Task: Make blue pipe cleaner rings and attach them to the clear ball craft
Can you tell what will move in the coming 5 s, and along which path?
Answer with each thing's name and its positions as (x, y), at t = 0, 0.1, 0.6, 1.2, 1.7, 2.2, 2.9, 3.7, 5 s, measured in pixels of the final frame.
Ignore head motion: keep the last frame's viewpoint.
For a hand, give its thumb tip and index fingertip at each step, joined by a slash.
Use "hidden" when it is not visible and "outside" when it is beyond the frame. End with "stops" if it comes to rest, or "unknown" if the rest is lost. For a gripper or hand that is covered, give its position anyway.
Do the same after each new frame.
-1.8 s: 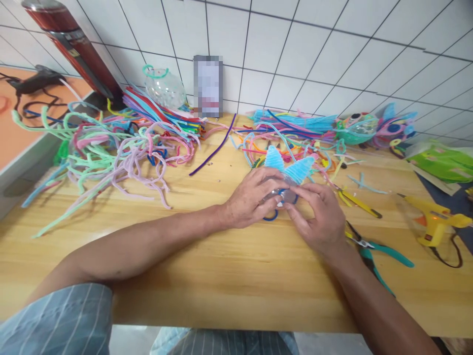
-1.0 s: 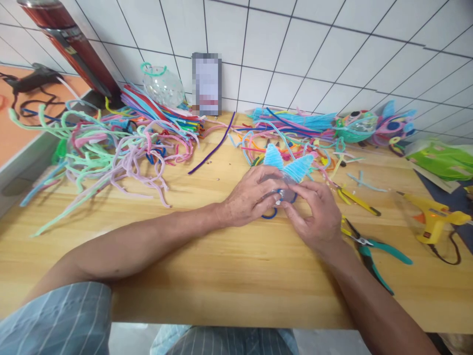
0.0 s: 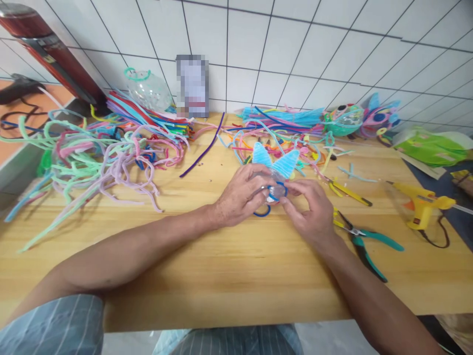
left hand: (266, 193)/(276, 185) (266, 193)/(276, 186) (268, 195)/(277, 187) (268, 195)/(280, 184) (269, 195)/(284, 180) (268, 192)/(282, 178) (266, 191)/(282, 177) (265, 189)/(277, 177) (259, 200)/(276, 185)

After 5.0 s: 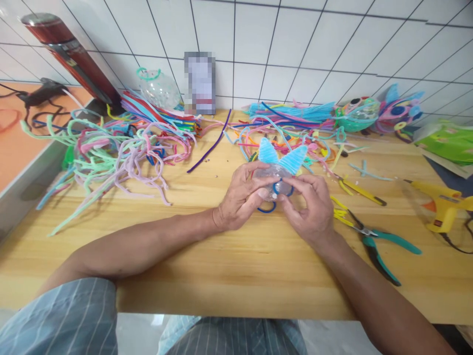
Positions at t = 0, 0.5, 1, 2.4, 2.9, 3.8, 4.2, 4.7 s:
left hand: (263, 195)/(280, 180) (264, 198)/(280, 176) (263, 194)/(281, 177) (265, 164)/(261, 168) (262, 162)/(260, 165) (266, 169)/(259, 165) (263, 163)/(257, 164) (267, 167)/(261, 170)

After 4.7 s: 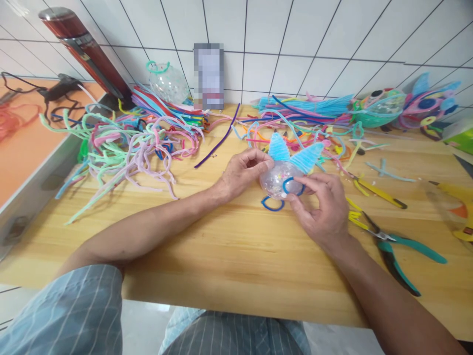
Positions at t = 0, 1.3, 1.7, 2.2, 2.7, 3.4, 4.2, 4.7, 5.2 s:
left hand: (277, 163)/(270, 166) (276, 170)/(271, 176) (283, 183)/(277, 182) (283, 184)/(282, 181) (275, 158)/(273, 167) unknown

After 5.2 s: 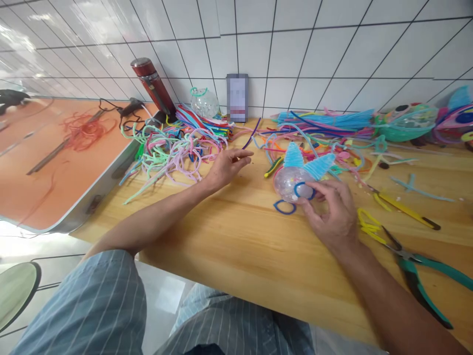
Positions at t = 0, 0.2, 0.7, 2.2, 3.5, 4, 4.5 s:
clear ball craft with light blue fins: (295, 179) (295, 179) (294, 178) (289, 181) (293, 186) (289, 187) (289, 189)
dark blue pipe cleaner ring: (305, 190) (305, 191) (304, 190) (299, 193) (302, 199) (299, 199) (303, 202)
left hand: (250, 159)/(253, 159) (251, 152)/(252, 153) (293, 191)/(286, 164) (294, 199)/(283, 168) (299, 209)/(284, 171) stops

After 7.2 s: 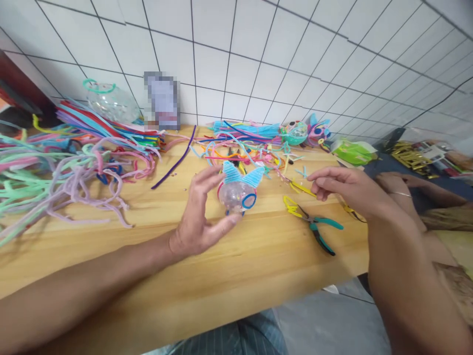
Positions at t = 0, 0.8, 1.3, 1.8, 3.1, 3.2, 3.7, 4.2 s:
left hand: (239, 217)/(226, 179) (378, 194)/(366, 210) (280, 29)/(259, 49) (389, 126)/(344, 151) (243, 202)/(232, 177) (244, 203)/(232, 177) (242, 198)/(230, 181) (240, 196)/(229, 182)
right hand: (312, 180)/(308, 183) (455, 282)/(420, 272) (415, 298)/(377, 286) (367, 198)/(321, 178) (247, 208)/(249, 193) (248, 208)/(248, 195) (246, 207)/(246, 195) (244, 208)/(244, 195)

